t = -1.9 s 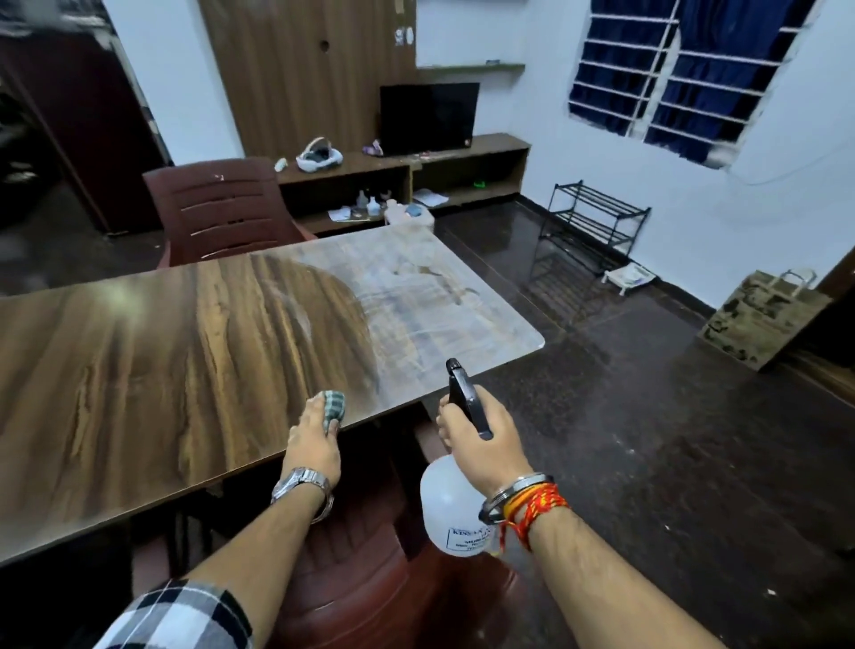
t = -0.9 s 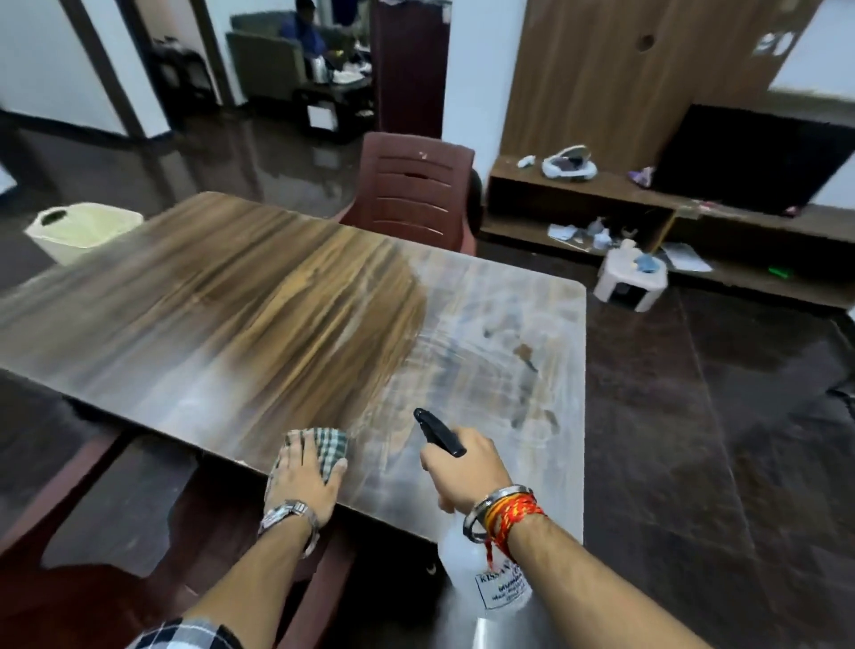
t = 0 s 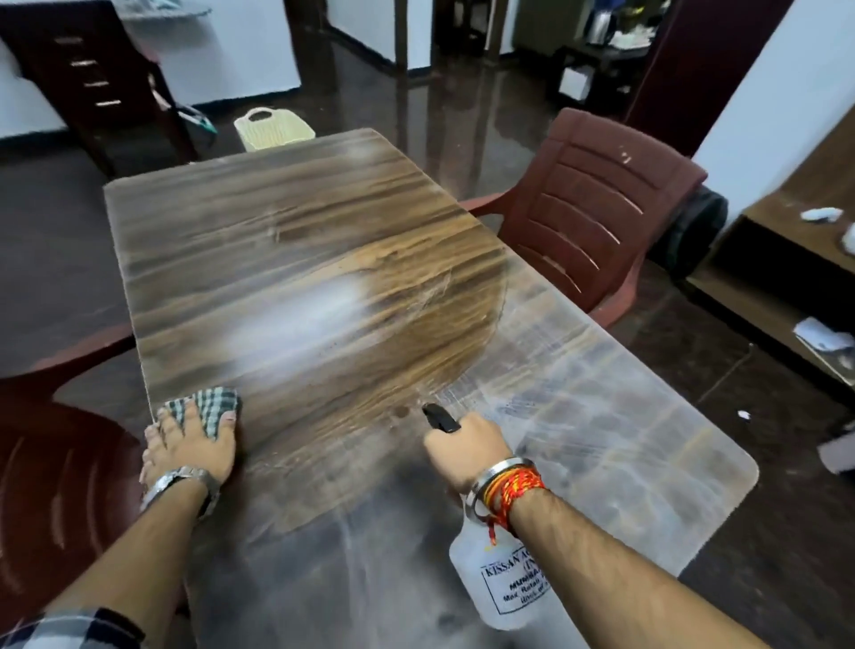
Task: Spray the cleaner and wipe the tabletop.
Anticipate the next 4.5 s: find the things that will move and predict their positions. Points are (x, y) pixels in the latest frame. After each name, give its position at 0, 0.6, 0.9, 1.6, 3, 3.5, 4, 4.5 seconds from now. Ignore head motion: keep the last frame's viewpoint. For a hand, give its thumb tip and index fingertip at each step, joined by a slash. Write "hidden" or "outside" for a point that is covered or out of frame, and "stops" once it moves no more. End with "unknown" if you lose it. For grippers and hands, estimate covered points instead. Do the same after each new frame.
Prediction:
green checkered cloth: (200, 412) (309, 387) (441, 294) (495, 320) (289, 528) (562, 364) (481, 418) outside
white spray bottle with black trigger: (494, 549) (647, 458) (660, 384) (707, 373) (695, 514) (816, 502) (743, 512) (678, 640)
left hand: (229, 414)/(188, 404) (339, 377)/(296, 374) (464, 288)/(432, 277) (522, 321)/(489, 309) (326, 502)/(269, 507) (599, 367)/(566, 345) (513, 415)/(472, 400) outside
right hand: (439, 436)/(444, 454) (578, 382)/(591, 389) (611, 325)/(624, 333) (654, 316)/(663, 323) (620, 453)/(628, 460) (742, 419)/(755, 434) (665, 438)/(672, 451) (579, 581)/(601, 585)

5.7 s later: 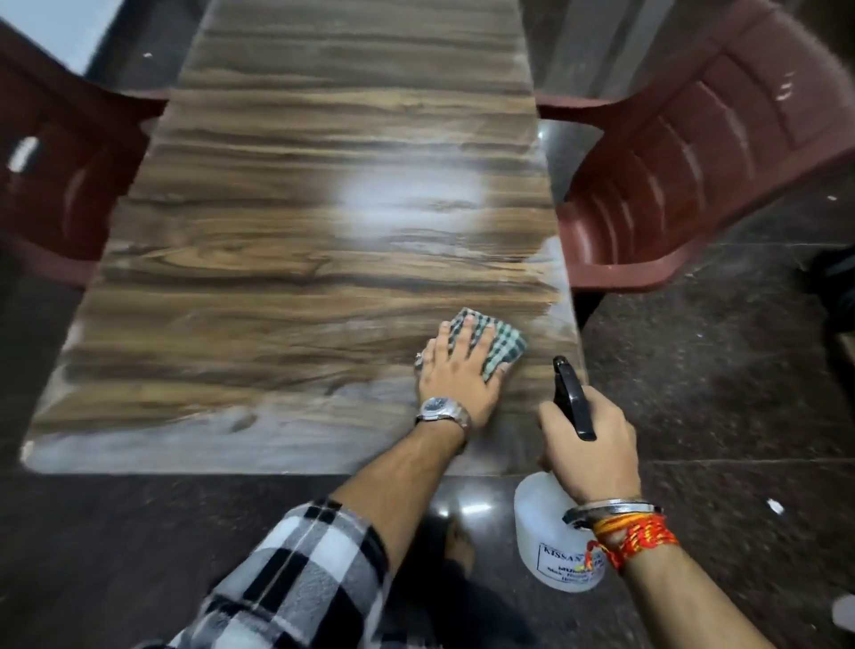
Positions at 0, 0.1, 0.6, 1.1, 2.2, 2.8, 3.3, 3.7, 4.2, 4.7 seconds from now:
green checkered cloth: (481, 343) (382, 350) (60, 419) (271, 418) (555, 300) (443, 214) (163, 270) (90, 362) (86, 353) (150, 225)
white spray bottle with black trigger: (560, 506) (515, 497) (383, 517) (451, 521) (623, 475) (531, 346) (410, 350) (341, 458) (236, 473) (121, 391)
left hand: (501, 366)/(488, 328) (407, 368)/(386, 331) (88, 421)/(43, 412) (304, 426)/(264, 395) (583, 317)/(563, 279) (469, 224)/(447, 197) (190, 275)/(156, 259) (126, 362)/(82, 349) (120, 352)/(87, 327) (175, 236)/(165, 207)
right hand: (548, 403)/(560, 424) (490, 395)/(505, 417) (342, 426)/(365, 435) (422, 422)/(437, 435) (619, 382)/(624, 402) (535, 271)/(538, 290) (403, 271)/(414, 290) (317, 365)/(333, 381) (214, 379)/(226, 395) (147, 306)/(150, 323)

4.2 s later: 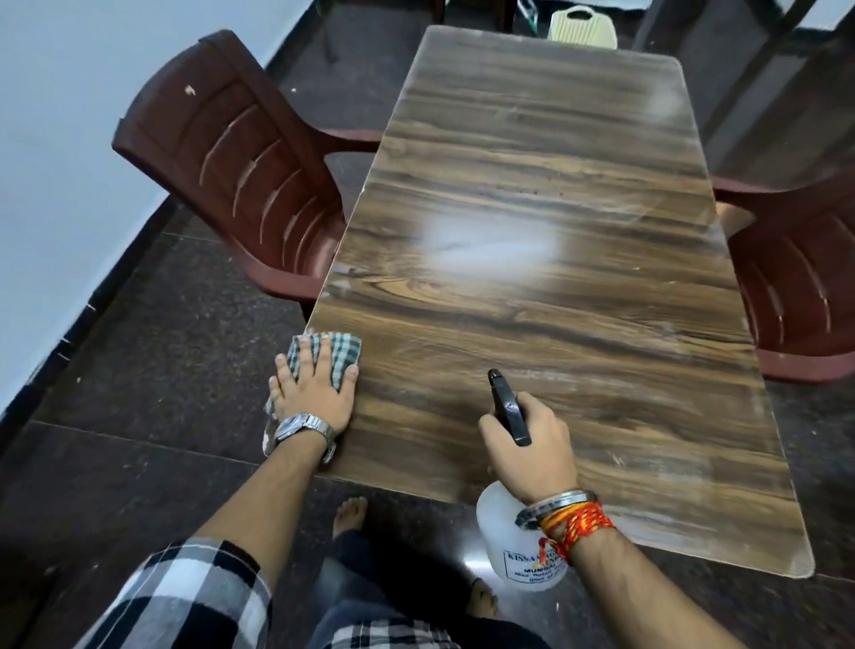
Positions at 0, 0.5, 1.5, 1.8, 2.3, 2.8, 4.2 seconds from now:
green checkered cloth: (321, 361) (370, 254) (613, 353) (669, 302) (780, 448) (685, 406) (462, 472)
white spray bottle with black trigger: (518, 511) (407, 411) (600, 466) (740, 513) (842, 586) (741, 612) outside
left hand: (351, 366)/(320, 338) (392, 268)/(381, 240) (630, 384)/(638, 349) (691, 326)/(688, 294) (788, 487)/(810, 454) (695, 428)/(697, 395) (465, 505)/(489, 462)
right hand: (491, 415)/(505, 433) (421, 336)/(428, 353) (625, 399)/(620, 411) (758, 442)/(759, 460) outside (803, 535)/(795, 554) (505, 556)/(499, 578)

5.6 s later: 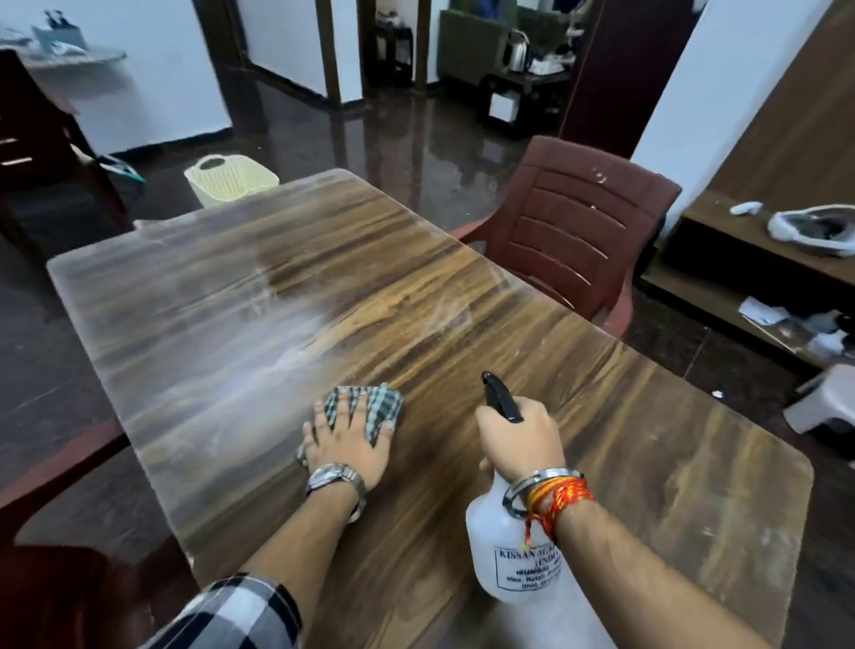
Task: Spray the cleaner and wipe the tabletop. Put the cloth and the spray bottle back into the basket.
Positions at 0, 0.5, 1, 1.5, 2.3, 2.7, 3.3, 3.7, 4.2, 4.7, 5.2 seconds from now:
green checkered cloth: (357, 413) (442, 323) (478, 261) (646, 367) (394, 541) outside outside outside outside (82, 112) (211, 152)
white spray bottle with black trigger: (513, 522) (520, 413) (599, 431) (666, 467) outside outside outside outside outside (123, 147) (237, 178)
left hand: (387, 418)/(359, 391) (467, 328)/(446, 305) (500, 268)/(480, 256) (680, 383)/(662, 376) (410, 576)/(402, 523) outside/(189, 641) outside outside outside (62, 112)/(82, 100) (195, 144)/(208, 144)
right hand: (486, 412)/(483, 432) (493, 328)/(492, 339) (572, 336)/(571, 342) (646, 357)/(641, 369) outside outside outside outside outside (72, 89)/(78, 104) (211, 138)/(217, 147)

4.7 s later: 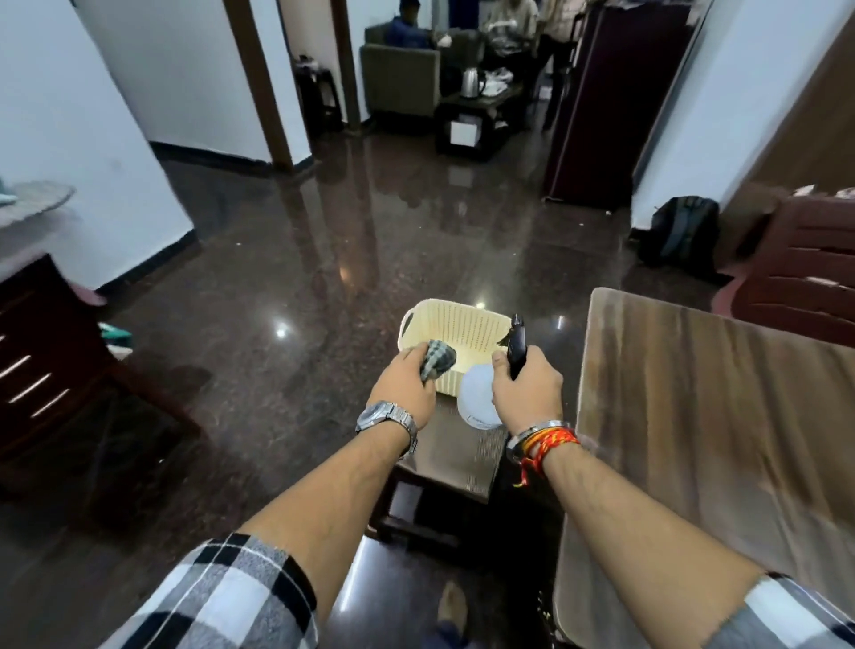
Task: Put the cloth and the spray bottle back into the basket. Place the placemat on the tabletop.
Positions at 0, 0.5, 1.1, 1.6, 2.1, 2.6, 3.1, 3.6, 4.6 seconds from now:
green checkered cloth: (436, 359) (442, 323) (446, 354) stops
white spray bottle with black trigger: (488, 383) (473, 329) (475, 353) stops
brown woven placemat: (454, 444) (454, 444) (454, 444) (437, 438) (434, 429) (536, 388) (792, 591) (852, 615) (840, 643)
left hand: (429, 375)/(426, 341) (435, 316)/(437, 307) (439, 328)/(436, 320) (375, 433)/(358, 428) (365, 405)/(364, 410) (432, 335)/(431, 332) outside/(829, 450) outside outside
right hand: (500, 349)/(507, 367) (477, 306)/(482, 314) (471, 331)/(483, 337) (474, 472)/(496, 481) (482, 455)/(483, 460) (619, 492)/(620, 510) outside outside outside

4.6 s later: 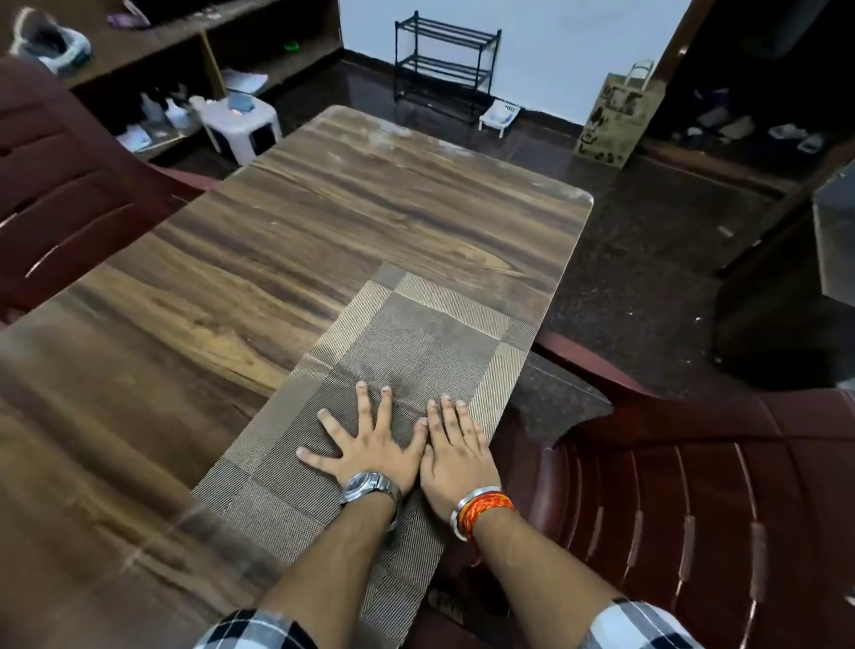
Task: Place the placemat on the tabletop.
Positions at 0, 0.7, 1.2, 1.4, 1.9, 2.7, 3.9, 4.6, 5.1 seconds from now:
brown woven placemat: (361, 428) (414, 381) stops
brown woven placemat: hidden outside outside outside outside outside (65, 386) (159, 311) (167, 305)
left hand: (422, 417)/(384, 385) (218, 542)/(157, 503) outside outside outside unknown
right hand: (429, 443)/(432, 396) (239, 546)/(249, 471) outside outside outside outside (107, 427)/(129, 380) (179, 334)/(228, 302) (187, 327)/(234, 296)

